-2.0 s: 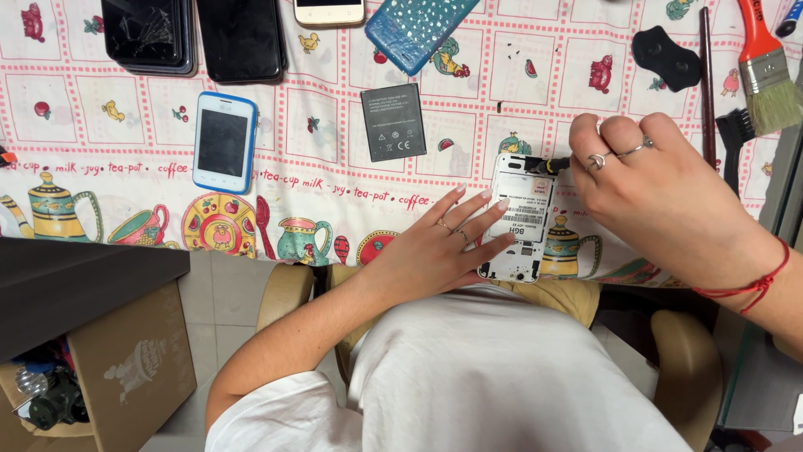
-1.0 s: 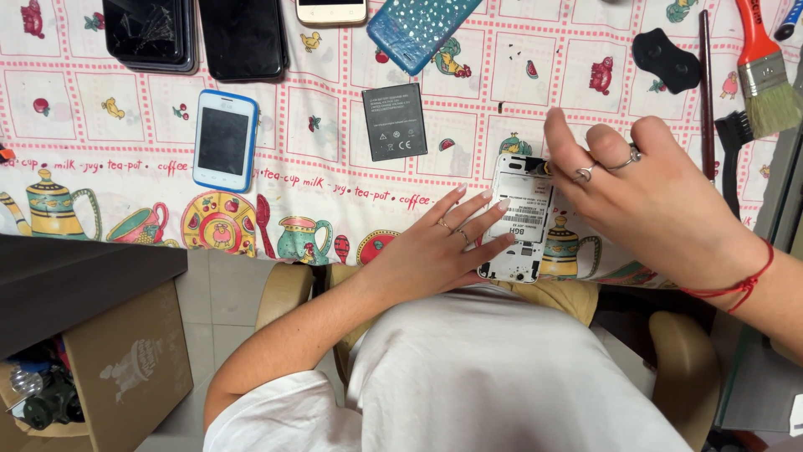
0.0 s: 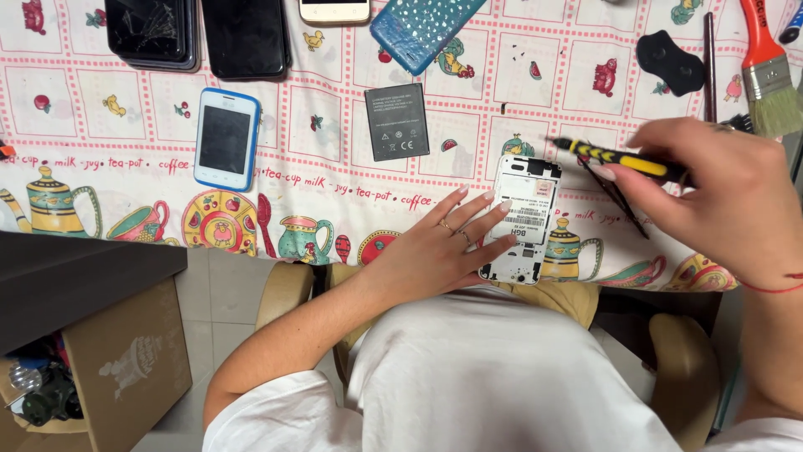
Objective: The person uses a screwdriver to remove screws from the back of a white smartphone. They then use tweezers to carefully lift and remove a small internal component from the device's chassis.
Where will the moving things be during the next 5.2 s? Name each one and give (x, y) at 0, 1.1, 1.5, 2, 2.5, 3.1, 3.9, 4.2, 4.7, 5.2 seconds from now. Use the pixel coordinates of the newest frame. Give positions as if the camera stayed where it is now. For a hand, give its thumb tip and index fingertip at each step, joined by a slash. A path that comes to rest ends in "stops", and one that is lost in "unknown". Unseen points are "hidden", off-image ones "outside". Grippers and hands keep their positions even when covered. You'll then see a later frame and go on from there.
black and yellow screwdriver: (624, 159) (601, 163) (601, 166) (602, 166) (602, 166) (602, 167) (602, 167) (602, 167) (602, 167) (709, 144)
right hand: (613, 169)/(640, 145) (599, 161)/(602, 151) (595, 163)/(601, 154) (595, 164)/(601, 154) (594, 164)/(600, 155) (597, 163)/(600, 156) (595, 164)/(601, 156) (595, 164)/(601, 154) (597, 165)/(601, 155) (700, 131)/(718, 136)

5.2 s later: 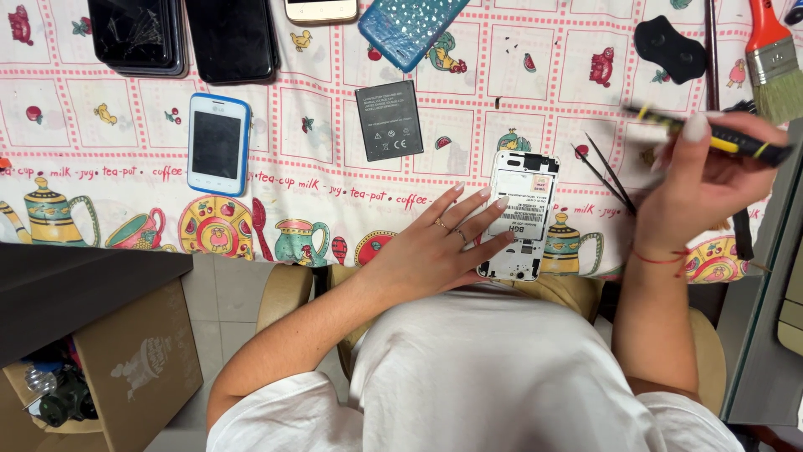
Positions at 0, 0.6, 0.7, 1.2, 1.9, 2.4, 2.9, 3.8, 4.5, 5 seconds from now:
black and yellow screwdriver: (711, 134) (663, 119) stops
black tweezers: (611, 180) (608, 176) (602, 176) (557, 183) stops
right hand: (703, 120)/(722, 125) (599, 187)/(624, 175) (602, 188)/(624, 183) (575, 196)/(572, 180) (584, 191)/(572, 174) (585, 190)/(570, 176) (585, 191)/(570, 180) (583, 194)/(568, 183) stops

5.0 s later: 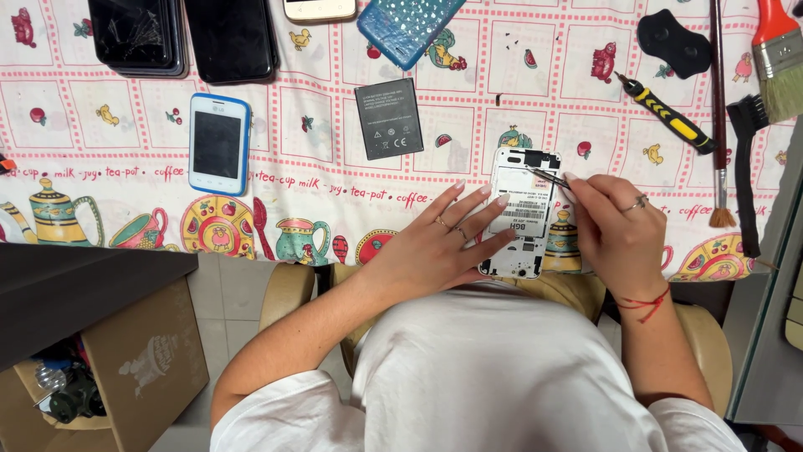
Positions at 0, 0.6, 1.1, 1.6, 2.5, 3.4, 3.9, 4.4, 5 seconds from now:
black and yellow screwdriver: (666, 114) (666, 114) (666, 114) (666, 114) (666, 114) (666, 114) (666, 114) (679, 102) (584, 164)
black tweezers: (557, 180) (548, 182) (556, 182) (560, 177) (561, 176) (555, 178) (637, 145) (604, 141) (604, 141)
left hand: (486, 278)/(514, 232) (508, 289)/(518, 199) (508, 285)/(518, 198) (510, 283)/(518, 198) (509, 283)/(517, 197) stops
right hand: (583, 194)/(571, 182) (574, 190)/(562, 180) (572, 197)/(560, 184) (573, 187)/(564, 171) (581, 194)/(569, 171) (578, 194)/(561, 177) (635, 156)/(641, 145) (685, 107)/(688, 101) (630, 153)/(590, 154)

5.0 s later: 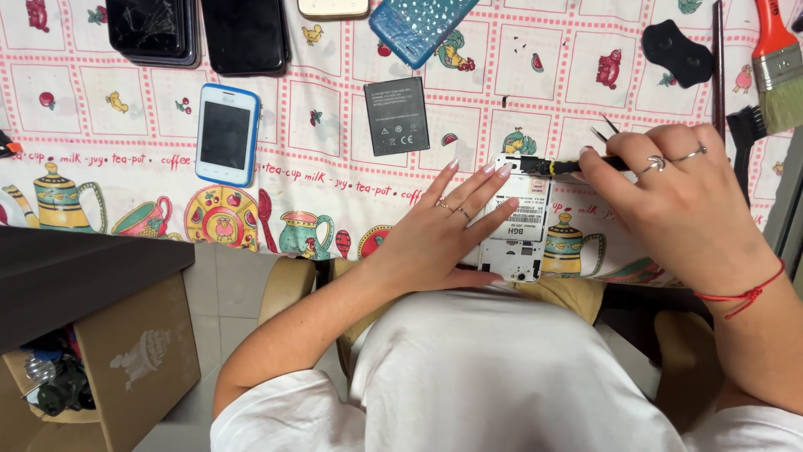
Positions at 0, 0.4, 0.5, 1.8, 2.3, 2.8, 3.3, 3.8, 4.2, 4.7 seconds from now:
black and yellow screwdriver: (587, 166) (577, 169) (570, 169) (551, 169) (545, 169) (554, 170) (544, 168) (584, 157) (666, 113) (650, 128)
black tweezers: (610, 132) (610, 132) (610, 132) (610, 132) (610, 132) (610, 132) (610, 132) (610, 132) (610, 132) (621, 153)
right hand: (632, 157)/(593, 156) (611, 169)/(584, 165) (592, 175)/(574, 172) (608, 153)/(579, 137) (607, 163)/(575, 165) (615, 157)/(581, 132) (608, 162)/(590, 166) (636, 157)/(606, 160) (683, 126)/(710, 131) (622, 166)/(647, 162)

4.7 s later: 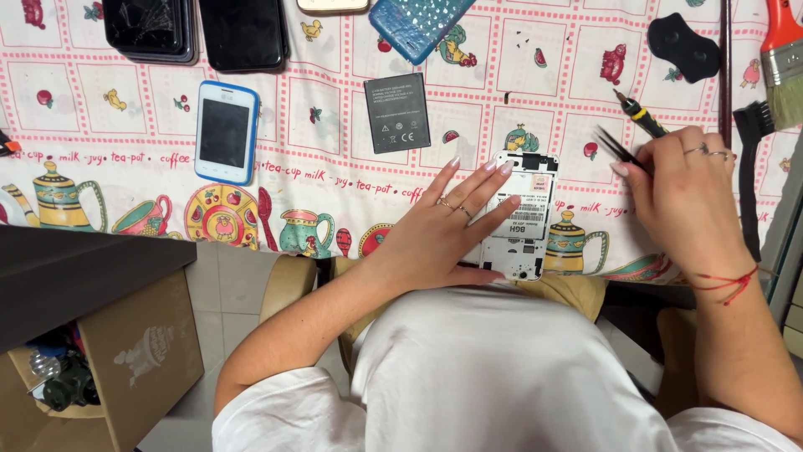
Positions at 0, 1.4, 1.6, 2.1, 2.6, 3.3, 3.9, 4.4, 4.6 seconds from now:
black and yellow screwdriver: (652, 127) (652, 127) (652, 127) (652, 127) (652, 127) (652, 127) (640, 119) (611, 149) (605, 149)
black tweezers: (624, 153) (550, 180) (561, 163) (547, 63) (557, 88) (685, 86) (667, 83) stops
right hand: (624, 163)/(651, 159) (567, 195)/(569, 185) (574, 177)/(581, 174) (569, 78)/(579, 97) (570, 105)/(592, 120) (687, 88)/(699, 78) (665, 141)/(661, 126) (615, 154)/(629, 149) (619, 150)/(628, 144)

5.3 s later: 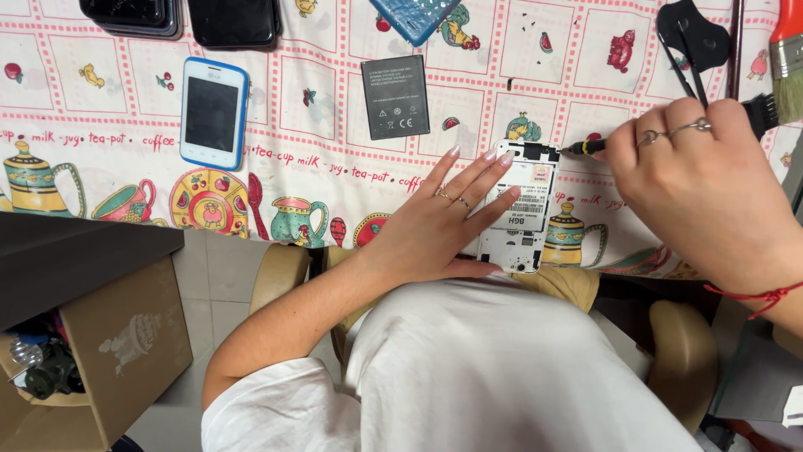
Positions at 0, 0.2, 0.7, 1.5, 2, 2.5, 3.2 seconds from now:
right hand: (653, 135)/(656, 143) (644, 149)/(637, 146) (627, 143)/(625, 140) (595, 160)/(586, 155) (607, 142)/(598, 142) (610, 138)/(598, 114) (604, 143)/(614, 168)

